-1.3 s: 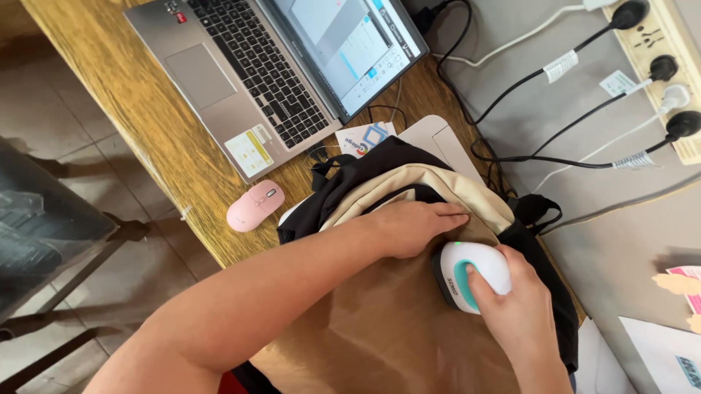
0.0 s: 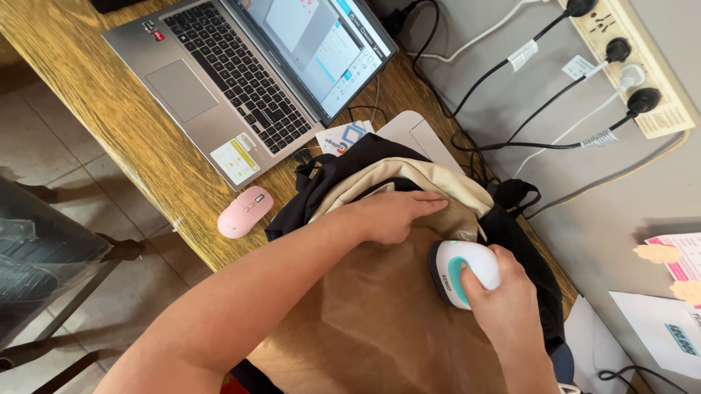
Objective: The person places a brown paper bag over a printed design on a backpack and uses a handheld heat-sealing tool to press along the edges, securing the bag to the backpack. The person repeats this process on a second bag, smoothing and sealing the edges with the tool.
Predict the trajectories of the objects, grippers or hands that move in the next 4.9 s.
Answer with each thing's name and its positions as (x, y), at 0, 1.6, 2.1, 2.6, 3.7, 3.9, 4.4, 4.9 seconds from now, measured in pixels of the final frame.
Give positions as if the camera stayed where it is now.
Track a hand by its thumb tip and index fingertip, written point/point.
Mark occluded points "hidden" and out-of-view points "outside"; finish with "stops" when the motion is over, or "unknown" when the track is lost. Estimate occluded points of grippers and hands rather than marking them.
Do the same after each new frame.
white and teal mini heat press: (464, 274) (588, 309) (558, 285) hidden hidden (572, 292) stops
brown paper sheet: (378, 317) hidden hidden hidden outside outside outside outside
black and cream backpack with roller skate print: (394, 181) (394, 181) (394, 181) (394, 181) (452, 275) (456, 292) stops
small white heart-shaped film scrap: hidden (413, 367) (413, 367) (413, 367) (413, 367) (413, 367) (401, 327) (392, 328)
right hand: (465, 269)/(487, 251) (588, 306)/(602, 288) (556, 276)/(565, 260) (576, 264)/(557, 262) (569, 311)/(592, 265) (559, 326)/(597, 282) (411, 306)/(390, 287) (399, 305)/(392, 301)

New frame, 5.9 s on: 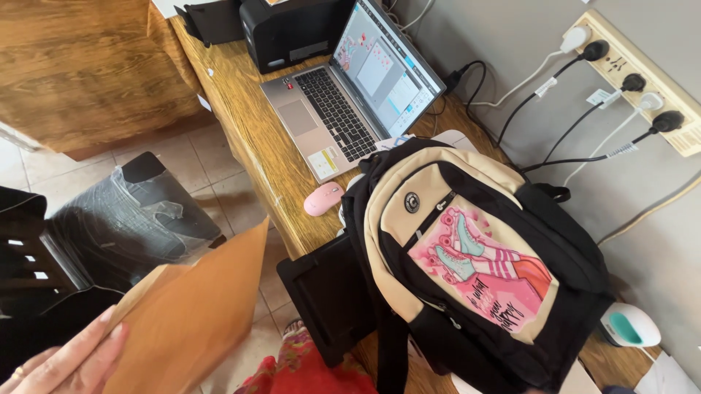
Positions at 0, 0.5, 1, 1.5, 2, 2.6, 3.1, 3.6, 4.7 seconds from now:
brown paper sheet: (186, 317) (204, 345) (458, 165) (593, 148) (492, 184) (484, 199) (473, 200) (468, 193) (478, 195)
left hand: (88, 361)/(120, 327) outside/(93, 387) unknown
right hand: (521, 393)/(518, 389) outside/(480, 390) (545, 355)/(562, 290) (683, 274)/(683, 283) (504, 267)/(527, 253) (543, 239)/(583, 238) (465, 269)/(492, 259) (466, 264)/(476, 256) (470, 269)/(478, 256)

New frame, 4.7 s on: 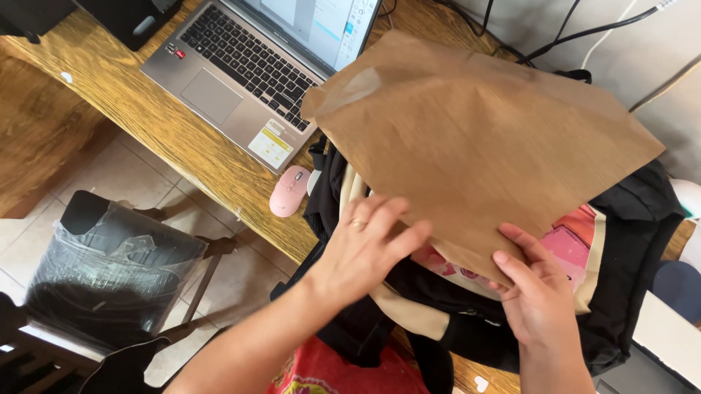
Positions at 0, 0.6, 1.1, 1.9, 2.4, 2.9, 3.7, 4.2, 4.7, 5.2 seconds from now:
white and teal mini heat press: (688, 199) (688, 199) (688, 199) (688, 199) (688, 199) (688, 199) (688, 199) (659, 191) outside (455, 251)
brown paper sheet: (482, 148) (480, 148) (478, 146) (475, 154) (475, 154) (473, 156) (464, 164) (493, 164) (478, 170) (458, 155)
left hand: (402, 234)/(424, 226) (432, 232)/(440, 227) (423, 268)/(406, 265) (425, 274)/(408, 263) (427, 290)/(431, 263) (435, 301)/(443, 260) (433, 308)/(437, 272) (432, 307)/(447, 279) (434, 308)/(440, 287) (431, 304)/(440, 278)
right hand: (498, 257)/(503, 231) (486, 277)/(494, 255) (507, 265)/(511, 242) (472, 278)/(471, 254) (468, 279)/(463, 259) (465, 287)/(456, 274) (675, 242)/(660, 231) (658, 199)/(677, 187) (688, 270)/(692, 230) (445, 250)/(456, 212)

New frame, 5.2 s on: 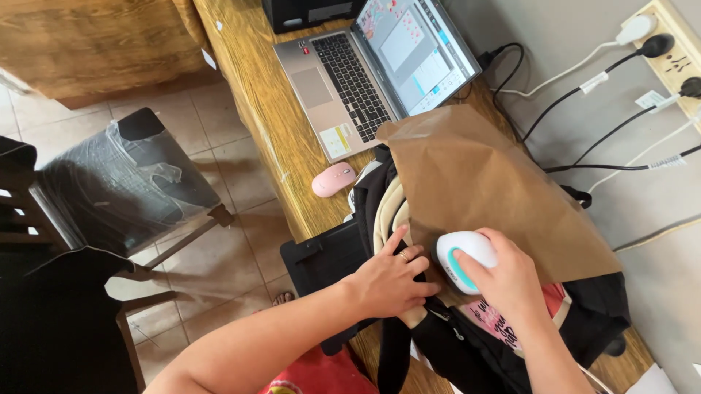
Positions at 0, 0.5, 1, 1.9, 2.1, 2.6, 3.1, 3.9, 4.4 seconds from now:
white and teal mini heat press: (466, 260) (458, 260) (456, 263) (458, 265) (458, 264) (456, 262) (452, 258) stops
brown paper sheet: (493, 197) (493, 194) (492, 195) (481, 193) (480, 192) (478, 194) stops
left hand: (424, 304)/(438, 289) (427, 302)/(424, 279) (416, 242)/(408, 241) (410, 250)/(420, 246) (409, 250)/(416, 243) (407, 250)/(412, 244) stops
right hand: (459, 255)/(475, 236) (450, 261)/(463, 234) (447, 265)/(460, 236) (449, 268)/(458, 242) (448, 269)/(457, 242) (447, 271)/(453, 240) (443, 270)/(448, 238) (443, 269)/(442, 236) (443, 268)/(442, 236)

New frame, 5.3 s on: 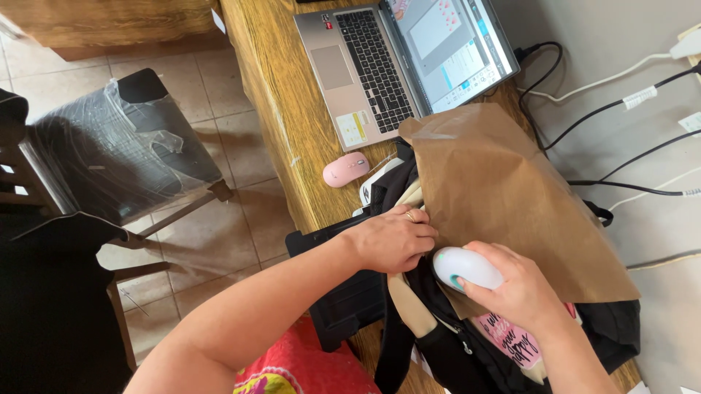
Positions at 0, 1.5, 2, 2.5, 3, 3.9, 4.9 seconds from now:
white and teal mini heat press: (466, 269) (475, 280) (482, 286) (484, 289) (527, 290) (527, 286) (492, 287)
left hand: (421, 256)/(421, 249) (421, 255)/(424, 246) (421, 252)/(424, 245) (419, 232)/(434, 234) (449, 227)/(449, 234) (454, 225)/(454, 233) (443, 342)/(451, 305)
right hand: (461, 283)/(469, 248) (471, 291)/(481, 258) (479, 298)/(488, 265) (483, 297)/(491, 265) (528, 294)/(536, 269) (525, 294)/(537, 264) (491, 302)/(499, 268)

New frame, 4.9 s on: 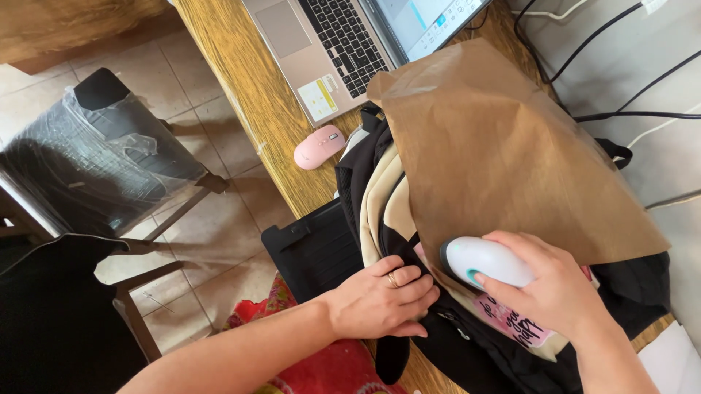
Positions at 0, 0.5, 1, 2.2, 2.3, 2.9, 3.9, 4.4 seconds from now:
white and teal mini heat press: (484, 263) (485, 263) (490, 263) (471, 273) (470, 274) (471, 275) (480, 273) (483, 273)
left hand: (428, 334)/(436, 290) (441, 335)/(439, 284) (453, 338)/(451, 283) (441, 332)/(434, 302) (441, 332)/(434, 302) (443, 334)/(434, 301) (451, 356)/(446, 300) (452, 354)/(444, 301)
right hand: (483, 280)/(490, 239) (483, 278)/(489, 239) (488, 278)/(494, 239) (470, 292)/(475, 249) (469, 293)/(474, 249) (469, 295)/(474, 252) (479, 287)/(488, 248) (480, 287)/(490, 247)

